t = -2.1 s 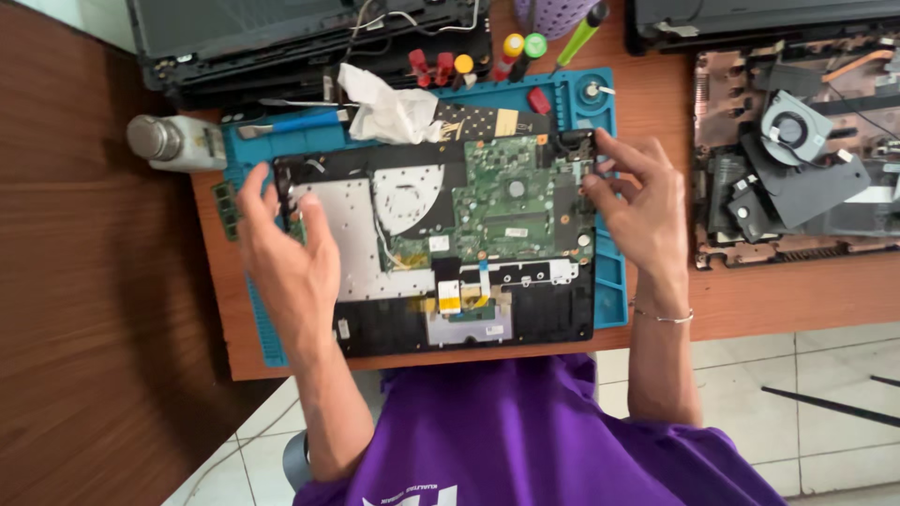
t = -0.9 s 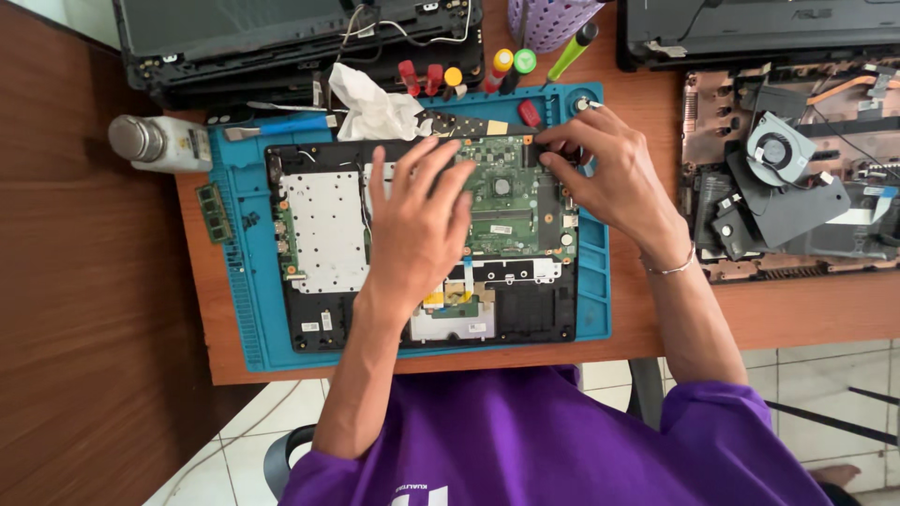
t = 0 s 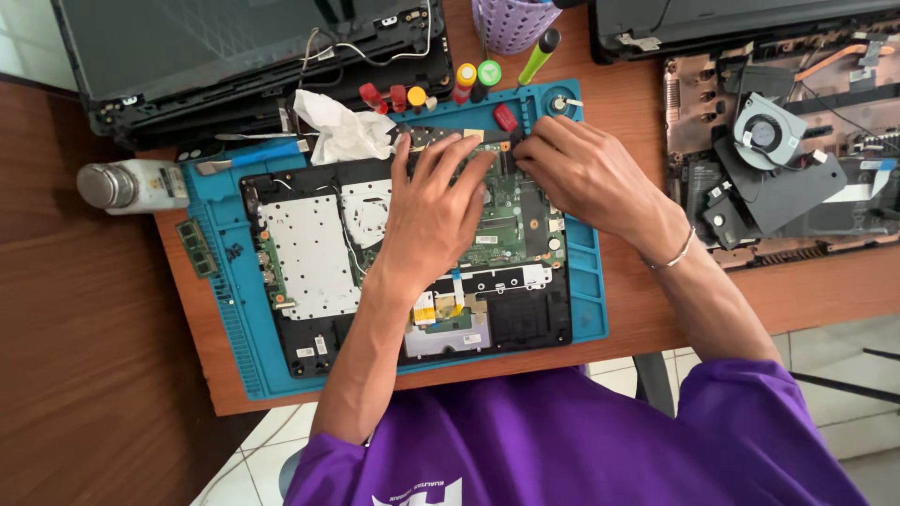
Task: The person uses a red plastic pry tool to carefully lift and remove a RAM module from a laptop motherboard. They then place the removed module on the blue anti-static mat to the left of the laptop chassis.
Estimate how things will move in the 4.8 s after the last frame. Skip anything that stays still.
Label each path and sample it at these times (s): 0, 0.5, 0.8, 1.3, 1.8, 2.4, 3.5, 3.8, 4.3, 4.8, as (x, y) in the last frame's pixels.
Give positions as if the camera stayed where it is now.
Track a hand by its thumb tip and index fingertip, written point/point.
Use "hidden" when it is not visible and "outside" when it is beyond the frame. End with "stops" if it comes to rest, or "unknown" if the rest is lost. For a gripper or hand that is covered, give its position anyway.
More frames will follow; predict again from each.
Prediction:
left hand: (479, 190)/(490, 156) (481, 188)/(491, 152) (482, 189)/(492, 151) (483, 189)/(495, 149) (486, 189)/(499, 149) (485, 194)/(497, 156) (481, 205)/(508, 178) (476, 186)/(490, 157) stops

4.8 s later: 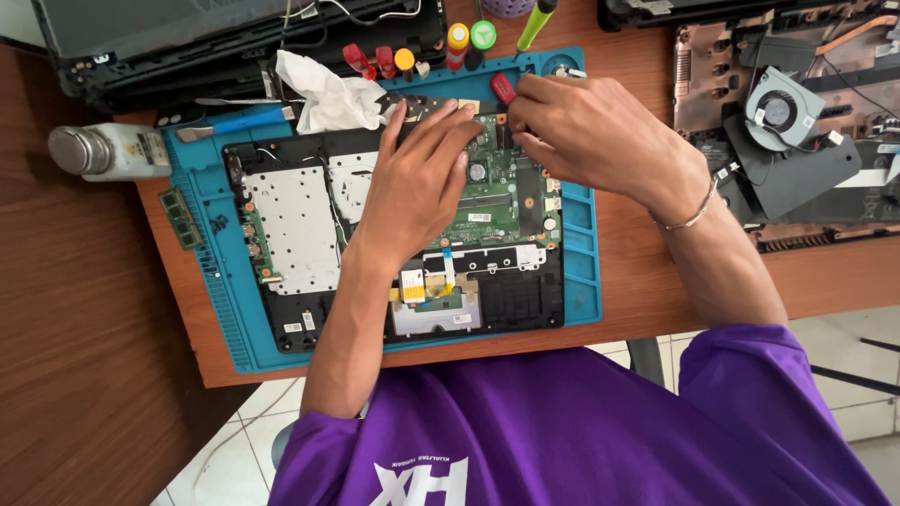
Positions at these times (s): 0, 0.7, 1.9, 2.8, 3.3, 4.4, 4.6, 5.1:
left hand: (469, 147)/(484, 120) (465, 154)/(479, 128) (463, 158)/(475, 132) (462, 157)/(476, 133) (463, 157)/(476, 130) (473, 169)/(477, 133) (475, 171)/(489, 137) (471, 174)/(491, 136)

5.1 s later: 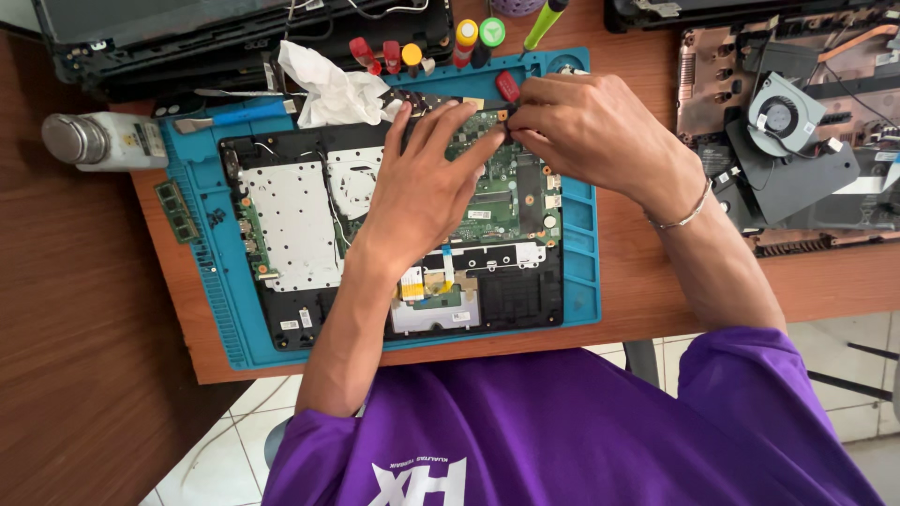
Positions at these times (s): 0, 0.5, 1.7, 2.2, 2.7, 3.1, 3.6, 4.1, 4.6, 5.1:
left hand: (474, 172)/(495, 134) (474, 166)/(480, 122) (470, 149)/(478, 131) (488, 137)/(509, 120) (489, 141)/(513, 136) (489, 148)/(514, 143) (493, 150)/(514, 146) (491, 147)/(513, 140) (495, 149)/(531, 117) (495, 144)/(519, 128)
right hand: (516, 140)/(520, 127) (521, 142)/(524, 127) (526, 138)/(524, 115) (537, 129)/(543, 115) (529, 132)/(539, 117) (537, 129)/(539, 116) (535, 128)/(536, 116) (533, 131)/(533, 116) (523, 133)/(535, 113) (522, 134)/(542, 113)

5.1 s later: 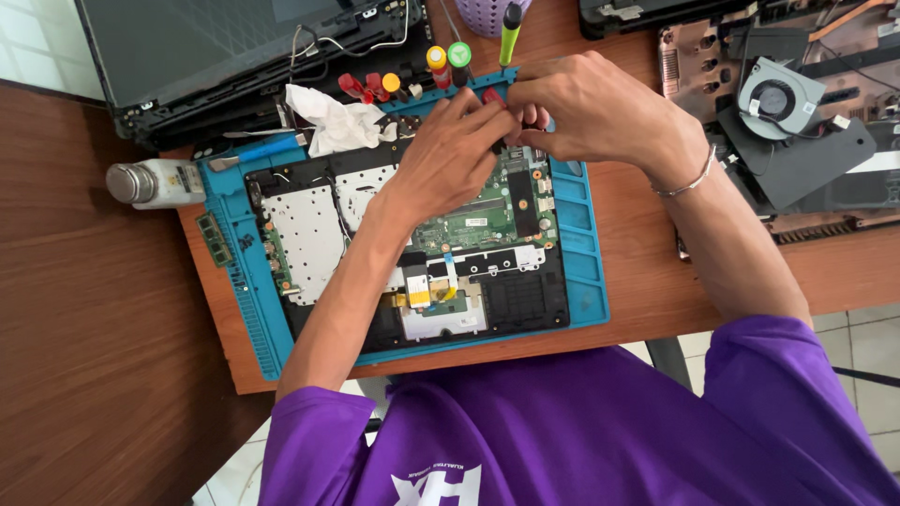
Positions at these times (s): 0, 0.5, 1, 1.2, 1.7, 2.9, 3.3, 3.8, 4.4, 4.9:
left hand: (491, 151)/(510, 133) (492, 152)/(512, 134) (488, 155)/(507, 133) (478, 147)/(494, 128) (486, 147)/(479, 135) (432, 147)/(435, 157) (433, 185)/(466, 133) (450, 162)/(468, 130) (359, 143)/(422, 112) (424, 179)/(419, 188)
right hand: (513, 138)/(530, 118) (514, 138)/(534, 118) (515, 137)/(535, 119) (521, 142)/(528, 120) (520, 143)/(523, 123) (518, 140)/(511, 125) (516, 140)/(506, 130) stops

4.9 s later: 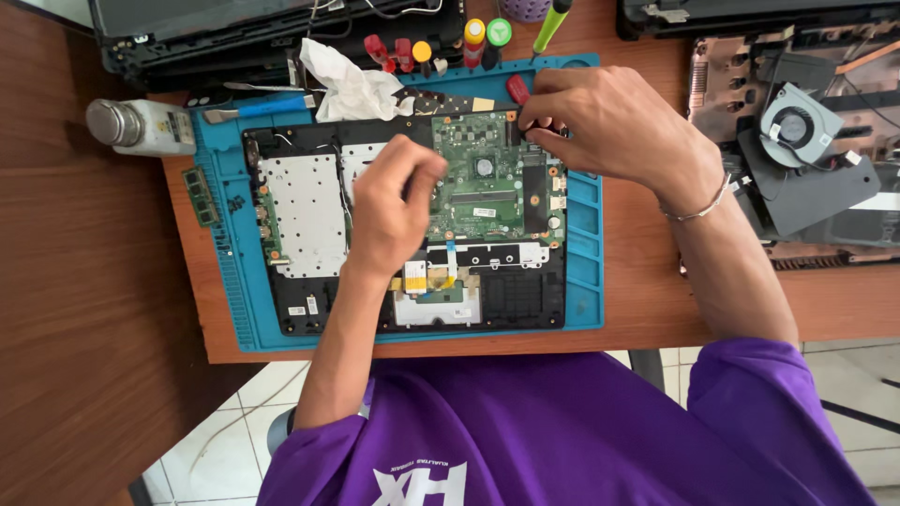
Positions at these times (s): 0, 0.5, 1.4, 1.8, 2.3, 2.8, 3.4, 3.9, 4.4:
left hand: (441, 162)/(433, 170) (462, 184)/(472, 159) (474, 162)/(490, 130) (476, 159)/(490, 130) (476, 161)/(491, 132) (478, 166)/(497, 134) (479, 164)/(497, 129) (471, 166)/(503, 129) (464, 168)/(504, 141)

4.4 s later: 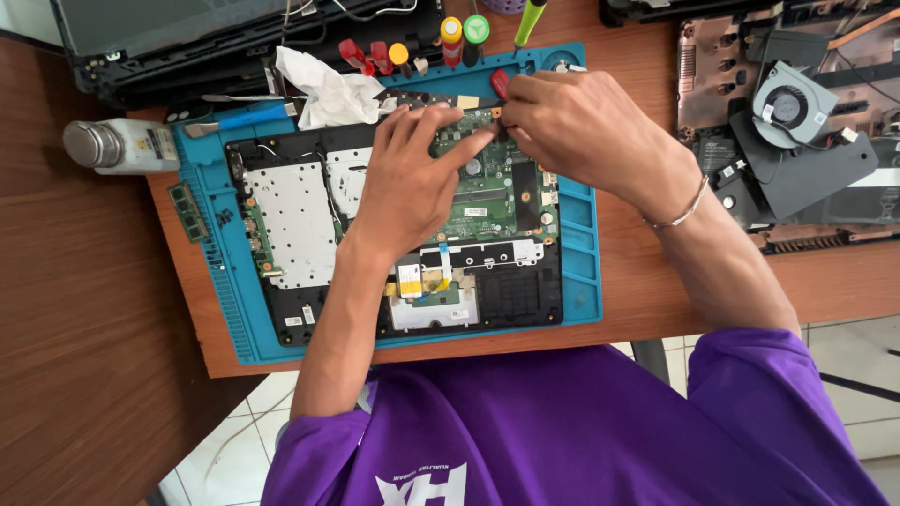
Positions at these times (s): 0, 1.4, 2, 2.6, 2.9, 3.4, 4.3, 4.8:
left hand: (449, 164)/(487, 134) (444, 154)/(469, 124) stops

